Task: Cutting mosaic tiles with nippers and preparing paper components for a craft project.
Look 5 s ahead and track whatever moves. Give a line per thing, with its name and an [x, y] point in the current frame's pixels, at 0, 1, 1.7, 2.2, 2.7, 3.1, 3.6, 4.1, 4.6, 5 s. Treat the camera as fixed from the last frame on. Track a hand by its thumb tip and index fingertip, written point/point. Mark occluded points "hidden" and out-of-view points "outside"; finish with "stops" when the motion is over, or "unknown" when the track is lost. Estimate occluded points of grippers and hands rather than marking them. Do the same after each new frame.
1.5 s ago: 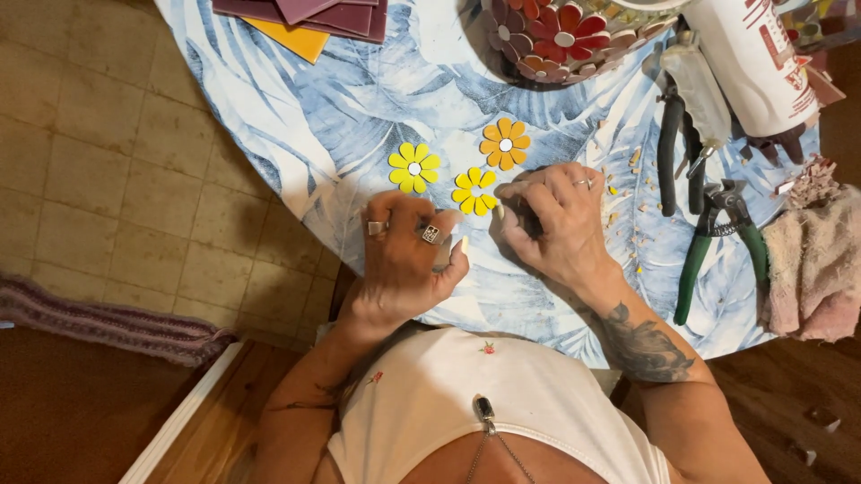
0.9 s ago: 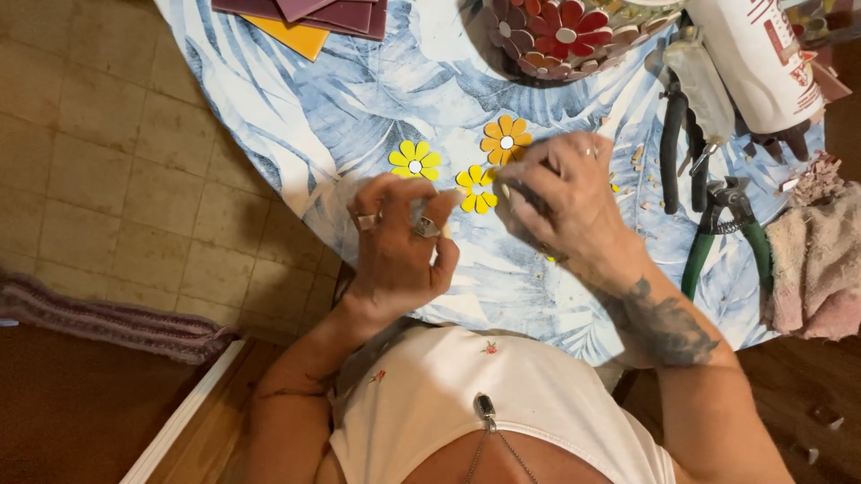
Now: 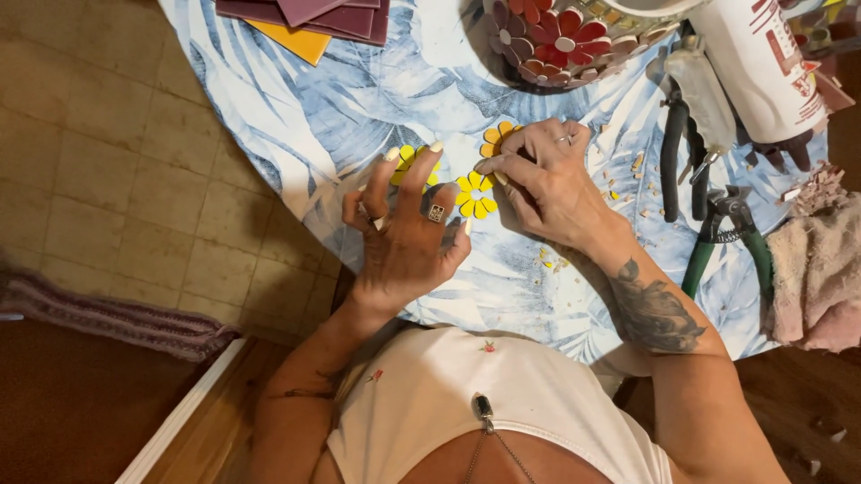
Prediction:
green-handled tile nippers: [728, 235] [728, 235] [728, 235] [728, 235] [728, 235] [728, 235] [728, 235] [799, 312] [484, 379] outside
pink and beige rag: [818, 274] [818, 274] [818, 274] [818, 274] [818, 274] [818, 274] [818, 274] [818, 274] [838, 265] [826, 293]
left hand: [457, 221]/[453, 197] [460, 228]/[451, 200] [460, 228]/[452, 203] [461, 290]/[446, 275] [546, 352]/[553, 320] [532, 347]/[523, 334] [599, 360]/[616, 361] [769, 431]/[763, 349] [513, 425]/[534, 396] outside
right hand: [499, 174]/[486, 172] [500, 187]/[496, 174] [499, 188]/[495, 174] [621, 239]/[599, 219] [572, 311]/[577, 299] [591, 363]/[564, 336] [717, 271]/[780, 261] [797, 359]/[781, 375] [800, 307]/outside [814, 309]/[850, 298]

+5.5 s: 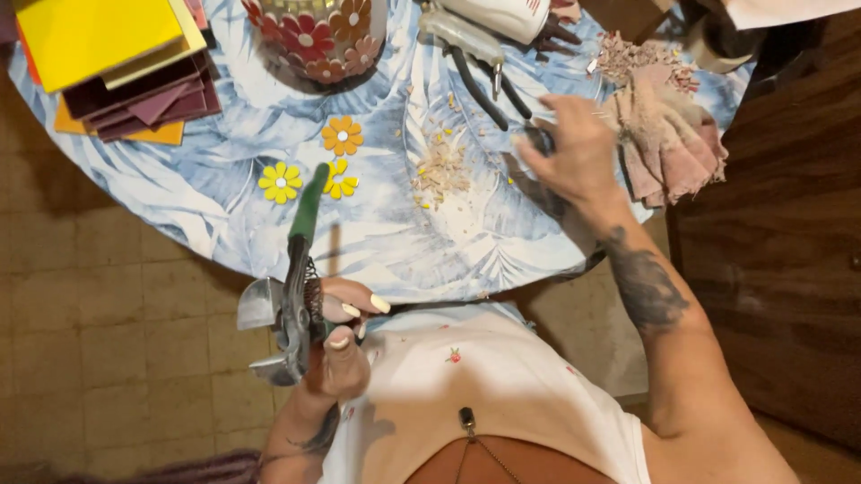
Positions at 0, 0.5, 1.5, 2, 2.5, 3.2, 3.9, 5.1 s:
green-handled tile nippers: [299, 289] [281, 275] [275, 289] [181, 331] [209, 341] [203, 324] [189, 318] [351, 259]
pink and beige rag: [669, 145] [669, 145] [653, 118] [368, 262] [476, 169] [492, 124] [495, 121] [582, 156]
black-handled pliers: [487, 86] [495, 80] [497, 66] stops
small pile of tile scraps: [443, 171] [443, 171] [443, 171] [443, 171] [448, 141] [622, 135] stops
left hand: [334, 331]/[361, 329] [320, 312]/[322, 307] [305, 328]/[321, 313] [241, 363]/[270, 338] [266, 385]/[296, 364] [229, 373]/[256, 352] [240, 370]/[257, 359] [381, 323]/[375, 324]
right hand: [519, 131]/[539, 101] [520, 111]/[536, 86] [653, 138]/[671, 101] [357, 308]/[341, 298] [454, 189]/[454, 159] [478, 158]/[483, 94] [484, 156]/[461, 116] [565, 187]/[550, 170]

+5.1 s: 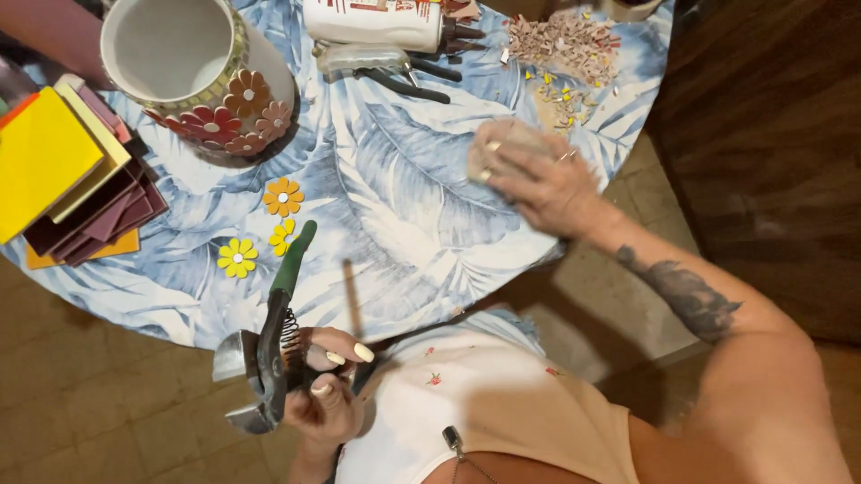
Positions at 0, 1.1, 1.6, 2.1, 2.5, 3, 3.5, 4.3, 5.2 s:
green-handled tile nippers: [277, 333] [334, 283] [306, 300] [354, 308] [424, 263] [426, 204] [429, 140] [429, 160] [429, 160]
pink and beige rag: [504, 152] [563, 102] [431, 234] [554, 57] [572, 75] stops
bright yellow square glass sheet: [40, 159] [40, 159] [40, 159] [40, 159] [40, 159] [40, 159] [40, 159] [60, 184] [405, 231]
small pile of tile scraps: [562, 102] [570, 57] [563, 60] hidden hidden hidden hidden hidden hidden
left hand: [323, 386]/[298, 398] [366, 334]/[354, 305] [355, 349]/[333, 347] [407, 322]/[418, 324] [491, 254]/[494, 229] [480, 240]/[456, 215] [48, 293]/[86, 291] [6, 226]/[18, 234] [372, 285]/[385, 296]
right hand: [500, 185]/[478, 175] [557, 133]/[530, 128] [436, 261]/[400, 269] [540, 98]/[525, 86] [488, 290]/[488, 173] [472, 242]/[505, 140] [476, 177]/[500, 114] [481, 181]/[505, 146] [493, 184]/[498, 160]

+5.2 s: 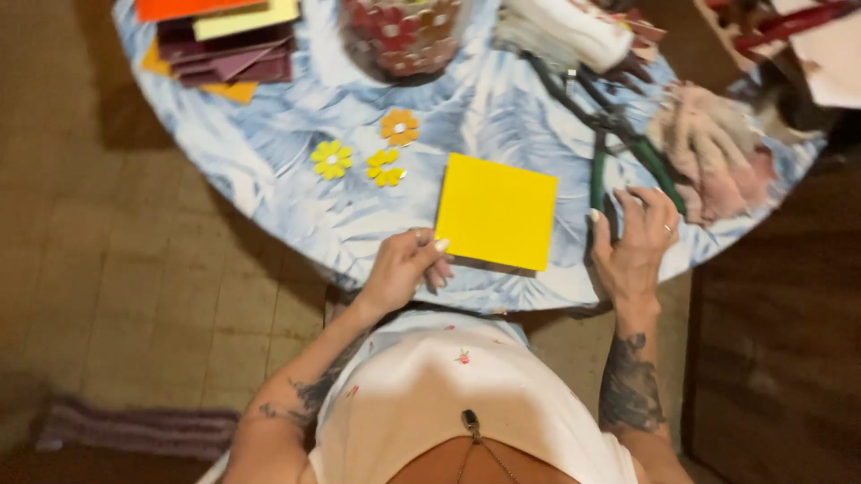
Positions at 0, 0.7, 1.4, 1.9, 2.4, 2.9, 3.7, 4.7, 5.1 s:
clear-handled glass cutter: [538, 43] [538, 43] [523, 49] [622, 174] [599, 223] [585, 259] [569, 264] [564, 264] [562, 262]
left hand: [446, 244]/[449, 260] [438, 246]/[411, 261] [449, 257]/[411, 265] [498, 282]/[497, 218] [500, 254]/[485, 191] [461, 269]/[436, 206] [455, 277]/[438, 216] [457, 285]/[434, 224] [458, 310]/[435, 221]
right hand: [597, 212]/[615, 194] [568, 75]/[579, 48] [537, 66]/[556, 45] [619, 179]/[629, 150] [620, 242]/[637, 234] [594, 268]/[582, 241] [572, 276]/[576, 259] [566, 277]/[575, 264] [569, 278]/[583, 270]

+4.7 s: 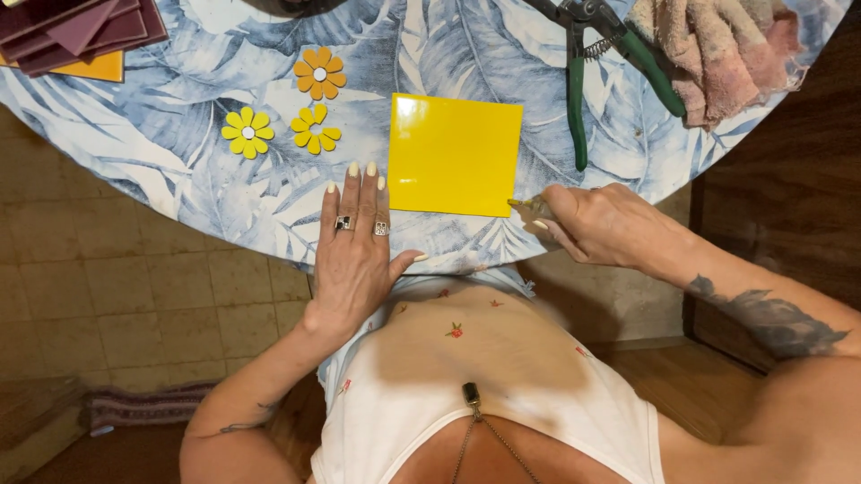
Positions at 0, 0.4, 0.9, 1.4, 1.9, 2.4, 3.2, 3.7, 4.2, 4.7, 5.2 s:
clear-handled glass cutter: [541, 207] [537, 206] [530, 206] [519, 205] [504, 205] [493, 202] [464, 199] [442, 198] [417, 198] [391, 202] [468, 192]
left hand: [424, 253]/[383, 188] [430, 279]/[384, 186] [418, 303]/[385, 186] [421, 300]/[384, 187] [418, 295]/[383, 186] [418, 295]/[383, 187] [414, 293]/[378, 184] [420, 293]/[376, 185] [420, 293]/[376, 187] [422, 291]/[380, 187] [381, 252]/[337, 187]
right hand: [544, 225]/[553, 208] [546, 226]/[562, 214] [543, 223]/[561, 219] [534, 222]/[551, 217] [518, 223]/[538, 215] [508, 219]/[523, 213] [481, 217]/[492, 206] [459, 216]/[472, 204] [434, 217]/[446, 202] [408, 222]/[426, 198] [498, 207]/[504, 169]

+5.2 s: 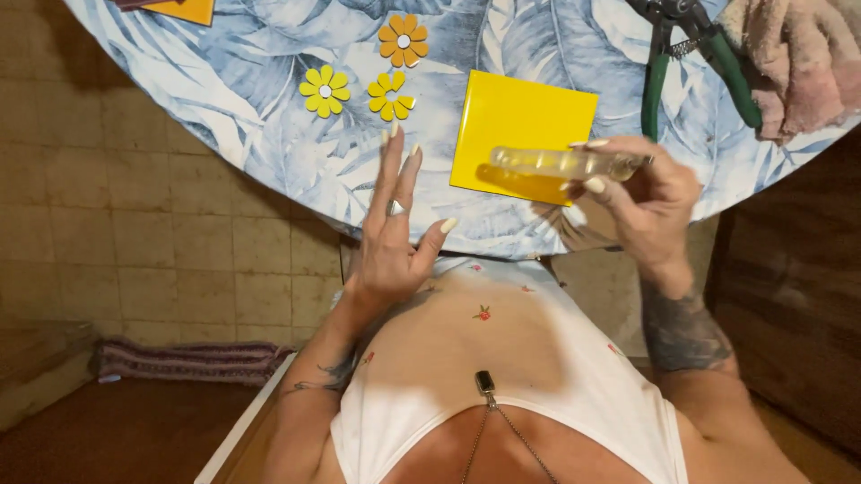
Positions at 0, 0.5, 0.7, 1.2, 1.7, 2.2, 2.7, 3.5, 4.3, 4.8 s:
bright yellow square glass sheet: [525, 137] [525, 137] [525, 137] [532, 130] [491, 121] [463, 134] [453, 73] [463, 22] [470, 22] [486, 29]
clear-handled glass cutter: [565, 163] [626, 192] [683, 187] [631, 188] [745, 75] [607, 45] stops
black-handled pliers: hidden hidden hidden outside outside outside outside [717, 89] [653, 147] [643, 142]
left hand: [453, 219]/[422, 148] [471, 208]/[459, 146] [468, 198]/[461, 139] [465, 152]/[464, 96] [442, 138]/[458, 101] [356, 164]/[450, 74] [391, 95]/[433, 28] [378, 46]/outside [385, 56]/outside [409, 61]/outside
right hand: [580, 185]/[589, 149] [628, 214]/[643, 191] [702, 187]/[691, 169] [646, 167]/[624, 158] [705, 21]/outside outside outside [715, 128]/[679, 151] [644, 182]/[644, 203] [637, 177]/[637, 198]

